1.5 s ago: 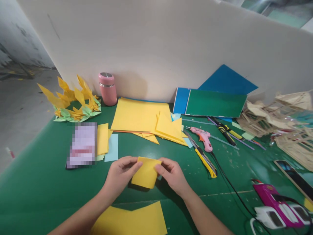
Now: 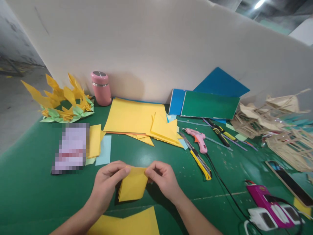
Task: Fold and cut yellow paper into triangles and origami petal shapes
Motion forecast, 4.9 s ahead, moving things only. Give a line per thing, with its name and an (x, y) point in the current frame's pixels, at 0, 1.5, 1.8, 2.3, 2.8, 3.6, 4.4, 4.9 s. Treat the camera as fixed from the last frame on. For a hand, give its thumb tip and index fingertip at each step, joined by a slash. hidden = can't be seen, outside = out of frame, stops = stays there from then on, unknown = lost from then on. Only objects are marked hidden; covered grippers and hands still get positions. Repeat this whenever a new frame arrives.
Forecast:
creased yellow paper square: (133, 183) (133, 192) (125, 172) (128, 171) (128, 169) (143, 175) (147, 180) (139, 178)
left hand: (131, 168)/(131, 176) (140, 170)/(140, 177) (124, 151)/(121, 157) (129, 155)/(125, 152) (128, 160)/(132, 149) (130, 161)/(126, 157) (129, 164)/(126, 164) (120, 166)/(134, 164)
right hand: (144, 169)/(148, 176) (134, 173)/(149, 184) (141, 170)/(147, 189) (136, 179)/(131, 172) (140, 172)/(137, 169) (154, 157)/(155, 159) (158, 156)/(156, 153) (154, 161)/(149, 155)

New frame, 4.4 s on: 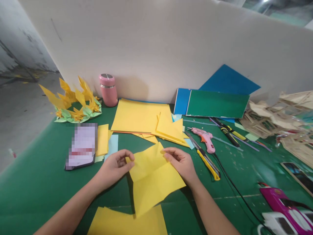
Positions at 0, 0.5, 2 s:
creased yellow paper square: (153, 178) (145, 176) (145, 179)
left hand: (136, 161)/(132, 162) (127, 163)/(140, 162) (146, 183)/(145, 164)
right hand: (164, 154)/(162, 152) (160, 160)/(155, 154) (154, 166)/(144, 167)

